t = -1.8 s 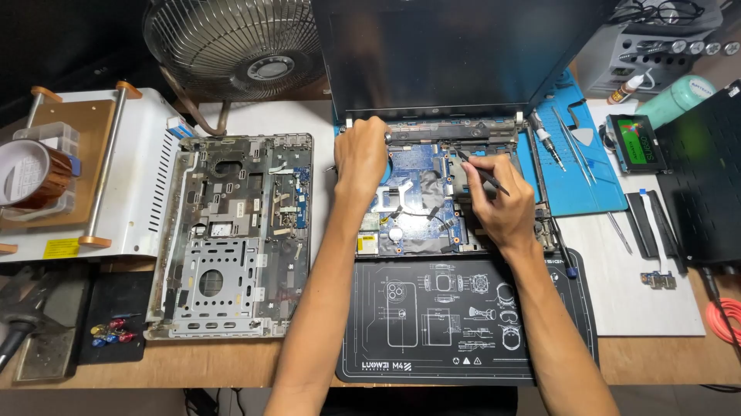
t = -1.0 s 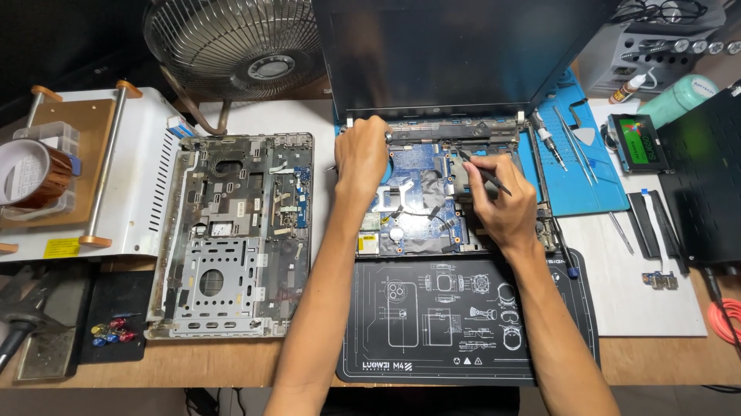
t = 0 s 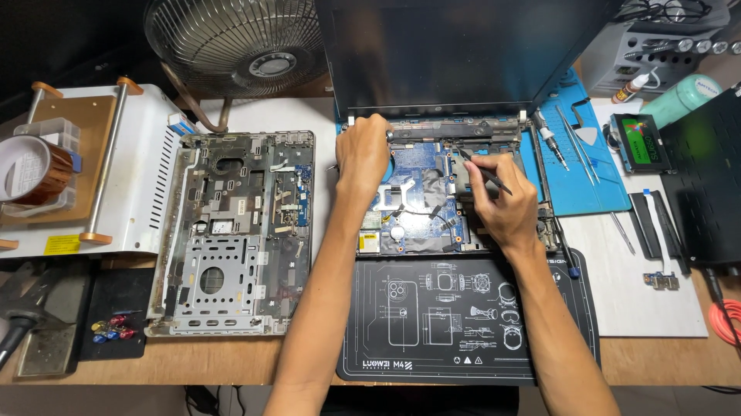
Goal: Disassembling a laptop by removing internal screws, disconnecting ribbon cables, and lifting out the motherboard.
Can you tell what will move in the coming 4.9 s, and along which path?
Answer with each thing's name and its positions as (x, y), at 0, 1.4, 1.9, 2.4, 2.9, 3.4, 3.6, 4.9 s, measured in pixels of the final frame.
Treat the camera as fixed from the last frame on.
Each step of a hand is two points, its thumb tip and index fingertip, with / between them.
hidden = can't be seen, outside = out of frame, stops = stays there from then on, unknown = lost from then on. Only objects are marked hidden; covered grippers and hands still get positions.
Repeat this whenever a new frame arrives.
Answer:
black tweezers: (486, 172) (438, 157) (430, 168) (429, 172) (432, 172) (432, 171) (432, 171) (440, 124)
right hand: (469, 162)/(474, 164) (418, 144)/(421, 144) (414, 162)/(418, 157) (414, 165)/(417, 162) (418, 164)/(422, 162) (418, 165)/(422, 162) (418, 164)/(422, 162) (435, 147)/(439, 124)

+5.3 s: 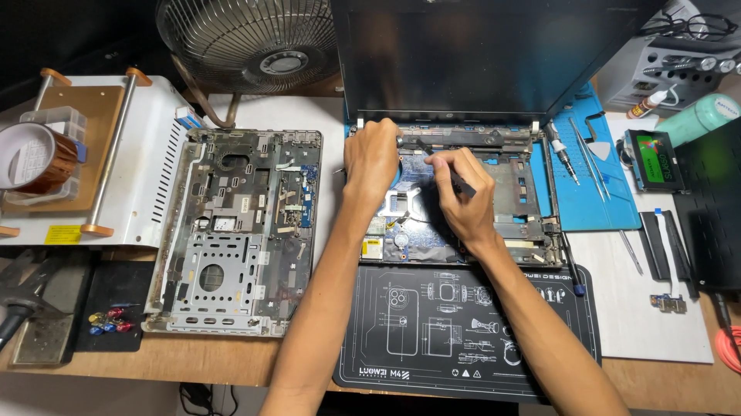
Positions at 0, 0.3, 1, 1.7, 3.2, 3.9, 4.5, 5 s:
black tweezers: (447, 169) (440, 170) (443, 174) (435, 178) (435, 178) (451, 167) stops
right hand: (435, 157)/(426, 165) (430, 161)/(432, 160) (434, 170)/(439, 168) (428, 178)/(428, 175) (427, 177)/(428, 176) (439, 163)/(442, 160) (435, 158)/(436, 156) (435, 161)/(436, 156)

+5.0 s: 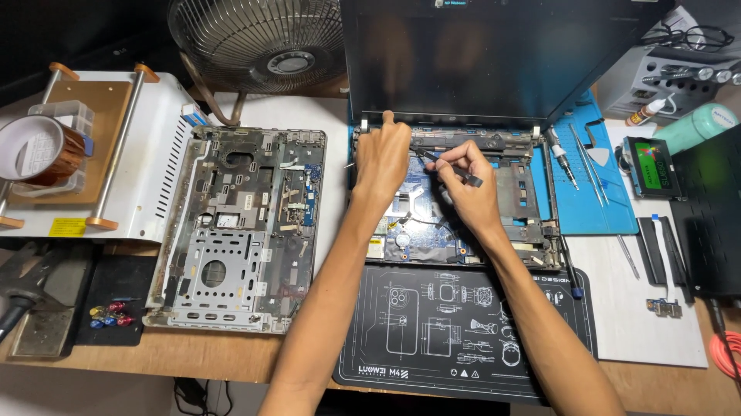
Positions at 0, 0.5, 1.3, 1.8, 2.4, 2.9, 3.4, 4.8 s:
left hand: (394, 152)/(398, 143) (394, 152)/(397, 140) (397, 148)/(395, 127) (395, 149)/(391, 122) (393, 150)/(394, 121) (403, 146)/(407, 126) (404, 147)/(408, 134) (406, 148)/(410, 140)

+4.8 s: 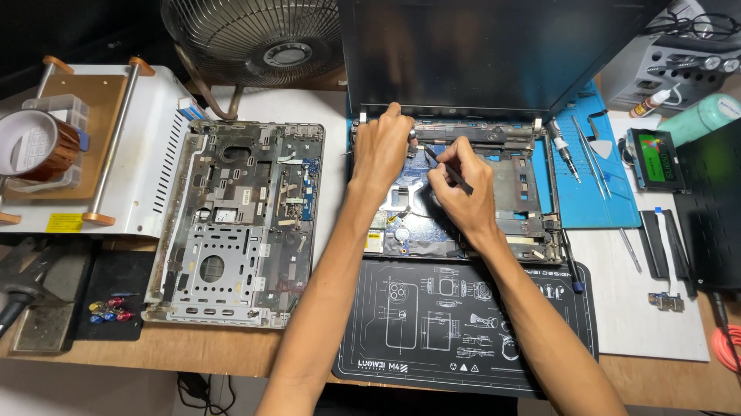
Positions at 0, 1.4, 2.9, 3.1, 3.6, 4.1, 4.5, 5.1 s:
display cable with silver connector: (413, 141) (417, 142) (412, 142) (412, 142) (401, 119) (379, 118) (371, 139) (357, 135)
left hand: (405, 141)/(409, 133) (398, 137)/(406, 136) (407, 157)/(408, 136) (400, 153)/(403, 138) (393, 126)/(398, 113) (384, 134)/(377, 131) (364, 154)/(364, 152) (343, 148)/(342, 154)
right hand: (440, 168)/(441, 164) (444, 165)/(445, 161) (450, 156)/(446, 153) (450, 156)/(446, 153) (452, 157)/(450, 153) (450, 155)/(448, 150) (440, 160)/(438, 158) (441, 159)/(432, 152)

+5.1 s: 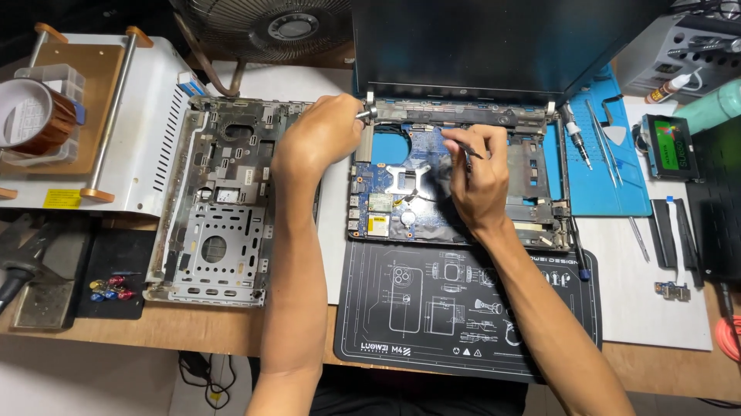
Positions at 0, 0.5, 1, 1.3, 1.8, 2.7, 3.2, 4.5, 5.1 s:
black tweezers: (465, 147) (473, 142) (496, 126) (497, 142) stops
right hand: (455, 141)/(446, 133) (466, 130)/(464, 105) (502, 143)/(515, 108) (443, 146)/(440, 129) (370, 220)/(377, 204) (366, 218)/(372, 199) (372, 208)/(379, 195) (372, 210)/(376, 200) (390, 213)/(382, 197)

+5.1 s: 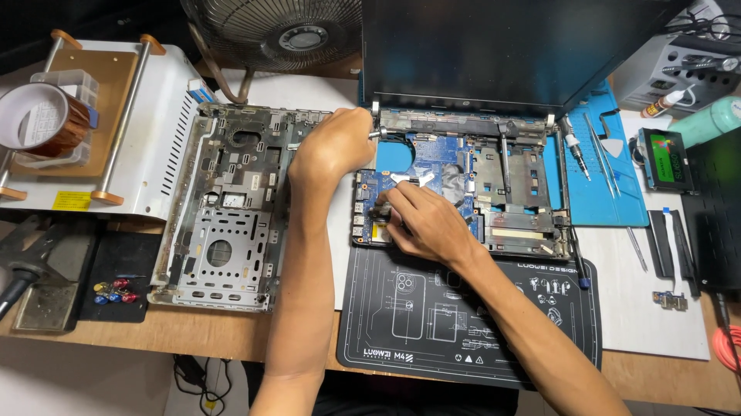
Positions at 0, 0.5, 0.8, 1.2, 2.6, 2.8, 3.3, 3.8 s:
small Wi-Fi card: (386, 206) (391, 187) (394, 177) (436, 142) (534, 154) stops
thin black antenna wire: hidden hidden hidden (443, 199) (488, 226) (488, 226) hidden hidden
left hand: (359, 144)/(360, 151) (360, 145)/(359, 149) (360, 145)/(359, 150) (360, 149)/(360, 153) (369, 151)/(366, 149) (369, 150)/(366, 149) (369, 148)/(365, 160) (435, 175)/(439, 140)
right hand: (394, 220)/(387, 204) (409, 197)/(395, 187) (413, 185)/(398, 179) (460, 158)/(435, 152) (536, 153)/(536, 149) (518, 157)/(515, 153) (474, 174)/(470, 167) (469, 175)/(474, 146)

